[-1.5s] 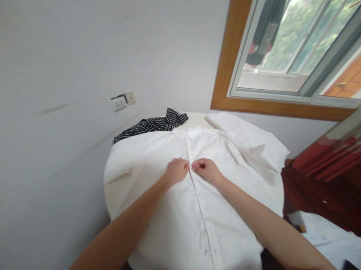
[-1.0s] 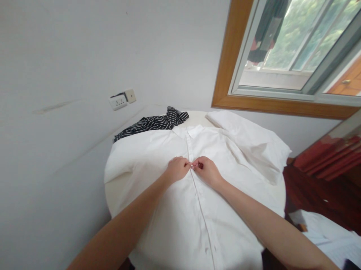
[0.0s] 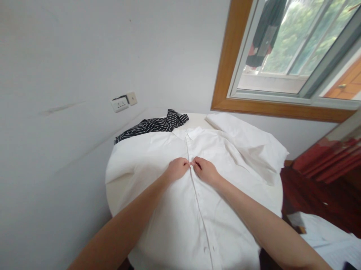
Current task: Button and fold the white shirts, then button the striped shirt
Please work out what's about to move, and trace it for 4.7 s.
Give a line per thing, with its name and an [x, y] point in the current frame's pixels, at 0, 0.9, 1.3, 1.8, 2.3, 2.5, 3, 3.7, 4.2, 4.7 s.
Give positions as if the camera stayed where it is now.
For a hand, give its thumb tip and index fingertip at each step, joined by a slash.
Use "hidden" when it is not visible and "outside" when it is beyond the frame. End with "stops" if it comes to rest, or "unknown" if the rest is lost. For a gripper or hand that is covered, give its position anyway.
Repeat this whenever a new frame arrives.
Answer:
white button-up shirt: [195, 187] [195, 187] [195, 187] [196, 184] [197, 183] [198, 185] [198, 189] [199, 193] [200, 190] [200, 188]
left hand: [189, 164]/[188, 170] [188, 167]/[188, 170] [183, 158]/[185, 154] [187, 158]/[188, 150] [185, 156]/[191, 148] [191, 164]/[194, 157] [192, 167]/[194, 158] [194, 190]/[196, 188] [198, 189]/[195, 190] [195, 187]/[194, 191]
right hand: [194, 164]/[193, 167] [193, 163]/[195, 169] [201, 159]/[197, 161] [203, 160]/[207, 151] [203, 156]/[202, 150] [196, 167]/[193, 158] [210, 191]/[206, 177] [202, 196]/[203, 193] [205, 189]/[202, 190] [202, 190]/[201, 190]

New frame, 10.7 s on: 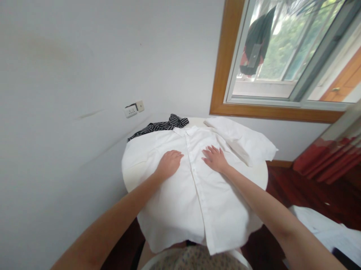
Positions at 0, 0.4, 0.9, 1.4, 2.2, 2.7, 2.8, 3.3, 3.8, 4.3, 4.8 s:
left hand: [180, 162]/[185, 157] [190, 187]/[192, 174] [193, 199]/[194, 185] [194, 205]/[197, 193] [199, 207]/[203, 203] [204, 202]/[202, 205] [204, 202]/[202, 206] [201, 203]/[201, 208] [200, 202]/[200, 208] stops
right hand: [204, 159]/[203, 152] [204, 187]/[202, 172] [207, 197]/[204, 182] [217, 204]/[213, 193] [211, 205]/[208, 205] [212, 204]/[210, 204] [213, 204]/[210, 204] [208, 205]/[206, 205] [208, 207]/[203, 205] [206, 204]/[203, 204] [205, 205]/[204, 208]

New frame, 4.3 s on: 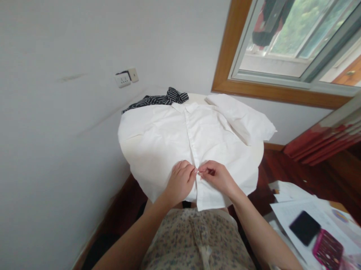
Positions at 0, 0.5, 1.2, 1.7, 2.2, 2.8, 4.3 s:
left hand: [195, 170]/[195, 175] [195, 169]/[193, 176] [193, 169]/[193, 176] [194, 173]/[194, 177] [186, 156]/[188, 146] [186, 150]/[188, 139] [178, 122]/[175, 117]
right hand: [201, 173]/[199, 173] [200, 174]/[200, 176] [198, 170]/[198, 173] [200, 168]/[200, 175] [201, 157]/[201, 146] [204, 152]/[203, 145] [191, 128]/[194, 123]

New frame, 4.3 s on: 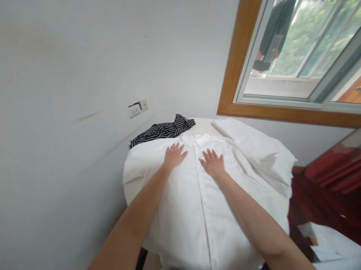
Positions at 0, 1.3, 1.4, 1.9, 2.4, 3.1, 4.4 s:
right hand: [201, 159]/[204, 152] [206, 147]/[208, 141] [207, 144]/[210, 139] [208, 141]/[213, 137] [196, 152]/[199, 145] [217, 160]/[219, 153] [214, 178]/[212, 168]

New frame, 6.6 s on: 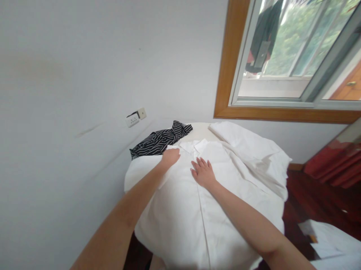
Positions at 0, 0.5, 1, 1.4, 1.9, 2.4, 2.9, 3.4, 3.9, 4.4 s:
left hand: [180, 154]/[178, 153] [154, 154]/[149, 158] [171, 153]/[167, 156] [194, 157]/[190, 159] [158, 162]/[154, 166] [162, 158]/[160, 163] [186, 160]/[184, 165] [189, 169]/[186, 170] [190, 172]/[186, 173] [202, 174]/[199, 178]
right hand: [192, 169]/[193, 162] [192, 170]/[193, 163] [192, 170]/[193, 163] [199, 164]/[197, 160] [193, 169]/[197, 158] [198, 168]/[199, 157] [212, 167]/[204, 167] [205, 169]/[200, 167] [217, 171]/[217, 174] [211, 179]/[208, 176]

